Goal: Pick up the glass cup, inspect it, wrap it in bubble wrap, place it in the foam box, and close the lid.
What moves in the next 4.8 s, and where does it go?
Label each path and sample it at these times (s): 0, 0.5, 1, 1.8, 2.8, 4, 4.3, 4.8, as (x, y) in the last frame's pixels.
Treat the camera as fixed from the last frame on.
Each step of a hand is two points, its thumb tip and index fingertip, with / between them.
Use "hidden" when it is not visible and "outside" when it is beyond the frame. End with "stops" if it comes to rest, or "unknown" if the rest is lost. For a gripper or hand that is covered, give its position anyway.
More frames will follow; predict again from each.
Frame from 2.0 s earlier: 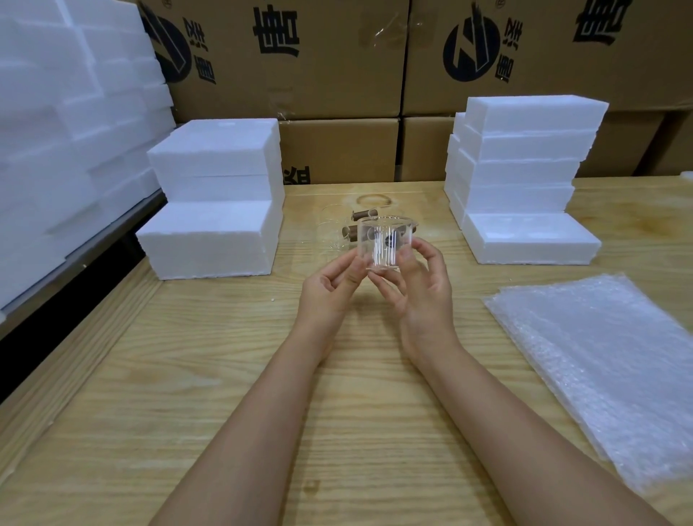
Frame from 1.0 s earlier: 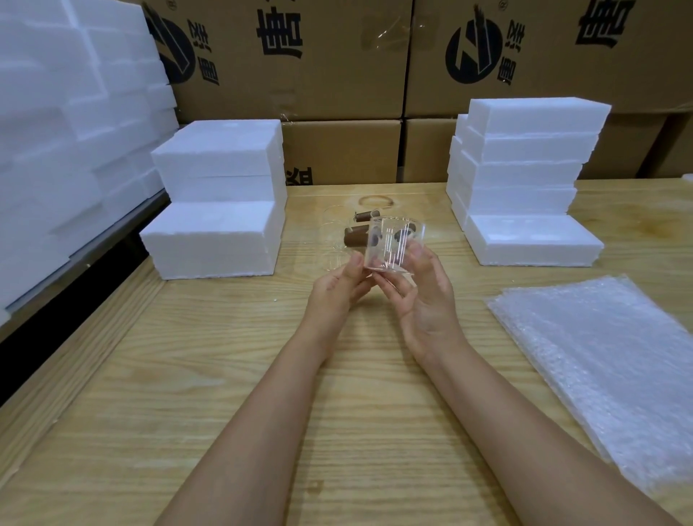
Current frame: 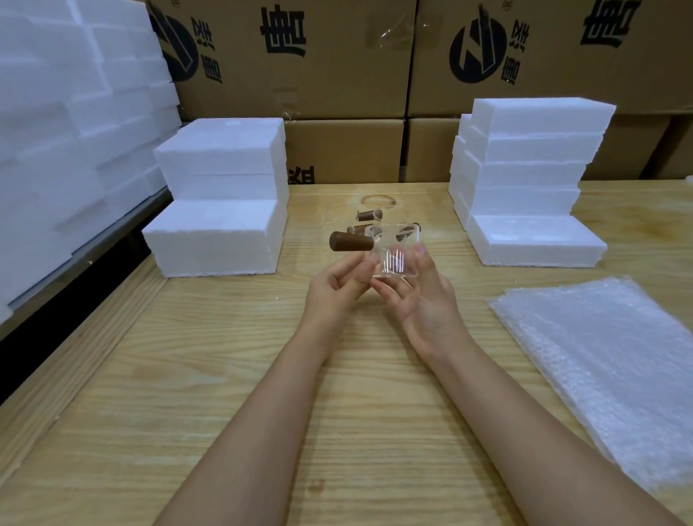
glass cup with wooden handle: (396, 251) (389, 261) (383, 261) (373, 263) (372, 267) (376, 270) (370, 259) (368, 266)
left hand: (376, 265)/(375, 252) (389, 281)/(381, 260) (388, 268)/(390, 265) (399, 276)/(356, 249) (365, 260)/(380, 260) (399, 284)/(363, 241) (386, 278)/(353, 243) (377, 266)/(391, 253)
right hand: (411, 244)/(384, 247) (405, 248)/(397, 238) (412, 241)/(378, 246) (435, 240)/(415, 270) (365, 255)/(363, 241) (423, 264)/(415, 294) (399, 237)/(408, 268) (370, 264)/(375, 252)

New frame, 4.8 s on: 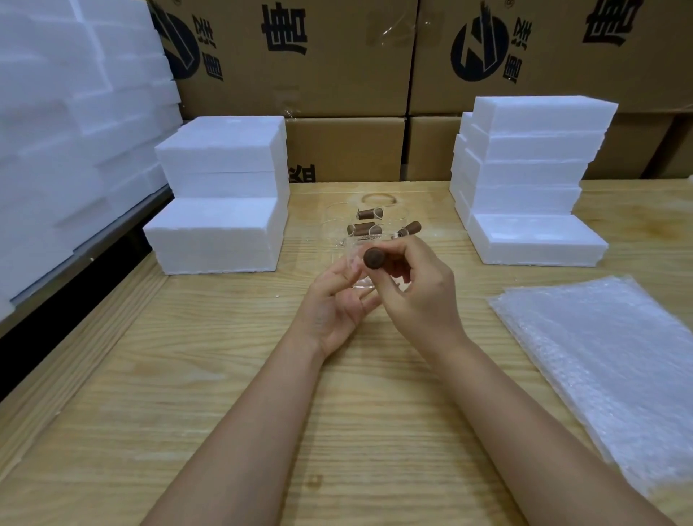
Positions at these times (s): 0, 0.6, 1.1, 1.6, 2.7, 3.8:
glass cup with wooden handle: (367, 264) (371, 257) (380, 266) (389, 269) (393, 281) (394, 283)
left hand: (376, 264)/(391, 251) (359, 245)/(366, 245) (384, 274)/(362, 243) (402, 298)/(382, 239) (399, 309)/(381, 254) (401, 312)/(379, 257)
right hand: (370, 262)/(374, 249) (391, 244)/(401, 240) (416, 243)/(411, 256) (414, 262)/(416, 267) (416, 264)/(428, 275) (418, 258)/(427, 262)

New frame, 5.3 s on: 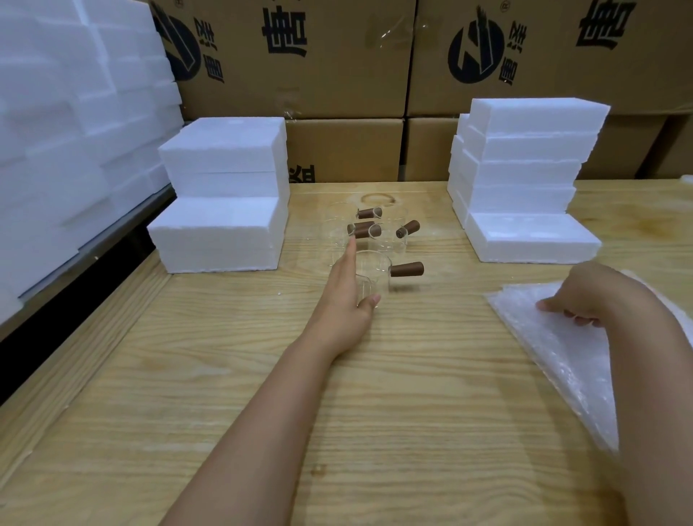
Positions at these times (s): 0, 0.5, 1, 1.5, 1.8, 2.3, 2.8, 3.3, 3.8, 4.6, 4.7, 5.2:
glass cup with wooden handle: (371, 278) (368, 280) (368, 280) (368, 280) (369, 277) (371, 273) (378, 255) (372, 245) (386, 256) (401, 237) (398, 249) (383, 267)
bubble wrap bag: (590, 352) (556, 262) (454, 267) (403, 227) (352, 264) (328, 313) (332, 323) (349, 320) (354, 325) (370, 325) (371, 325) (379, 304)
left hand: (377, 294)/(350, 233) (370, 252)/(360, 226) (399, 241)/(393, 205) (369, 165)/(374, 163) (329, 160)/(335, 157) (305, 241)/(309, 244) (314, 248)/(315, 260) (335, 228)/(340, 232) (349, 229)/(354, 235) (357, 237)/(364, 231) (353, 236)/(360, 233) (364, 220)/(366, 214)
right hand: (538, 310)/(569, 318) (554, 186)/(544, 184) (476, 222)/(469, 229) (428, 217)/(423, 218) (354, 266)/(336, 255) (404, 252)/(407, 245) (420, 251)/(417, 247) (420, 231)/(412, 229) (433, 221)/(424, 219) (460, 209)/(444, 209) (454, 214)/(437, 215) (428, 232)/(413, 237)

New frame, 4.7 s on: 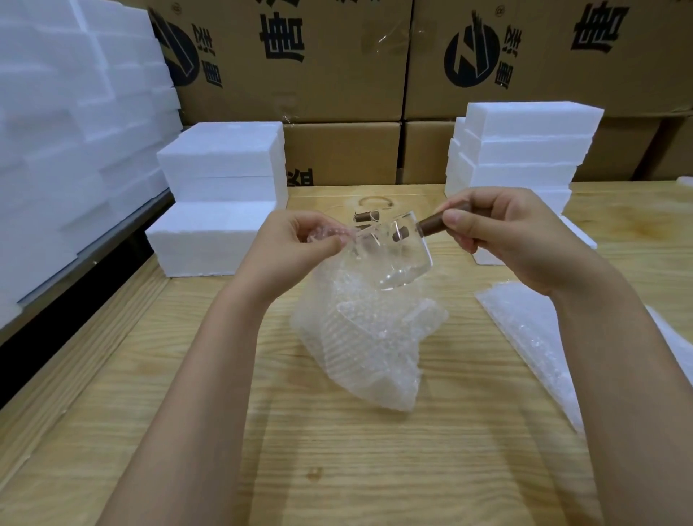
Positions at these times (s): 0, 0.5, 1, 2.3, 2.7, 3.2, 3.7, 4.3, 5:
glass cup with wooden handle: (393, 253) (379, 270) (393, 244) (369, 260) (374, 250) (365, 254) (359, 255) (354, 254) (353, 259)
bubble wrap bag: (365, 329) (372, 308) (395, 284) (381, 260) (388, 243) (383, 249) (383, 249) (377, 250) (387, 256)
left hand: (349, 240)/(356, 237) (359, 224)/(361, 219) (340, 249)/(366, 203) (351, 232)/(371, 225) (358, 248)/(376, 230) (379, 240)/(380, 227) (373, 256)/(368, 229) (401, 249)/(370, 227) (393, 254)/(366, 232)
right hand: (447, 218)/(431, 219) (423, 236)/(408, 240) (442, 209)/(436, 215) (414, 221)/(407, 226) (423, 208)/(421, 206) (395, 256)/(393, 251) (401, 249)/(390, 243) (375, 261)/(369, 264) (400, 270)/(396, 274)

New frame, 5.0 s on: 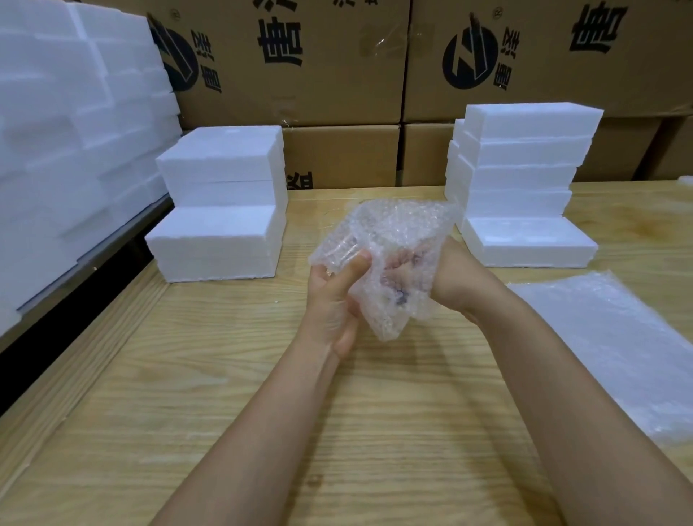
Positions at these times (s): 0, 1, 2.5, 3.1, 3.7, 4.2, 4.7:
glass cup with wooden handle: (352, 264) (353, 262) (381, 300) (372, 300) (368, 288) (375, 286) (378, 285)
bubble wrap bag: (387, 260) (392, 228) (393, 304) (387, 308) (372, 290) (377, 287) (379, 284)
left hand: (391, 259)/(365, 236) (372, 256)/(369, 235) (376, 283)/(392, 262) (369, 291)/(376, 259) (362, 305)/(357, 276) (371, 286)/(367, 257) (373, 272)/(371, 253)
right hand: (400, 273)/(396, 277) (405, 233)/(393, 238) (386, 291)/(373, 293) (372, 278)/(362, 267) (373, 304)/(374, 248) (375, 286)/(368, 273) (383, 273)/(381, 258)

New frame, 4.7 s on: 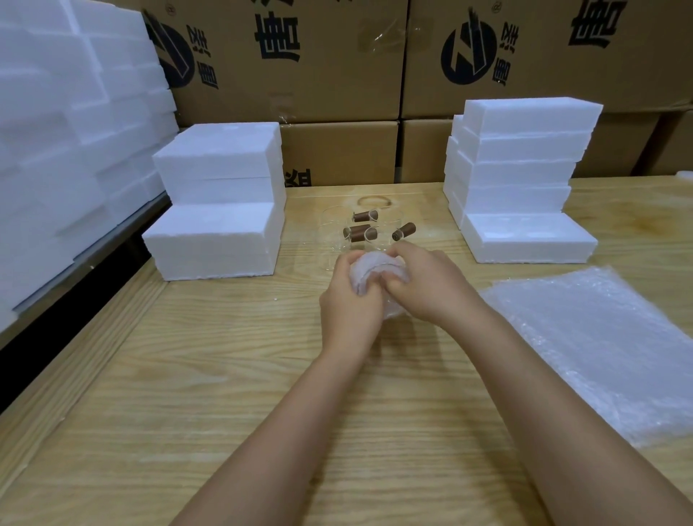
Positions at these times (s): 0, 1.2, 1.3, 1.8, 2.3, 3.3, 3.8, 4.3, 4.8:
glass cup with wooden handle: (378, 282) (343, 280) (337, 276) (344, 274) (338, 282) (338, 282) (335, 278) (348, 257) (348, 262)
bubble wrap bag: (379, 281) (351, 279) (345, 275) (353, 271) (344, 284) (344, 284) (343, 276) (359, 252) (358, 261)
white foam box tray: (528, 236) (528, 236) (528, 236) (525, 238) (429, 227) (389, 354) (385, 359) stops
left hand: (373, 269)/(370, 250) (366, 296)/(326, 266) (359, 292)/(316, 258) (358, 264)/(349, 246) (362, 231)/(332, 195) (347, 316)/(316, 316) (324, 283)/(322, 246) (329, 239)/(330, 235) (328, 229)/(331, 254)
right hand: (383, 269)/(381, 255) (398, 259)/(390, 248) (440, 241)/(439, 226) (494, 254)/(491, 244) (388, 280)/(387, 277) (419, 315)/(423, 320) (373, 280)/(364, 249) (393, 248)/(393, 241) (393, 252)/(402, 275)

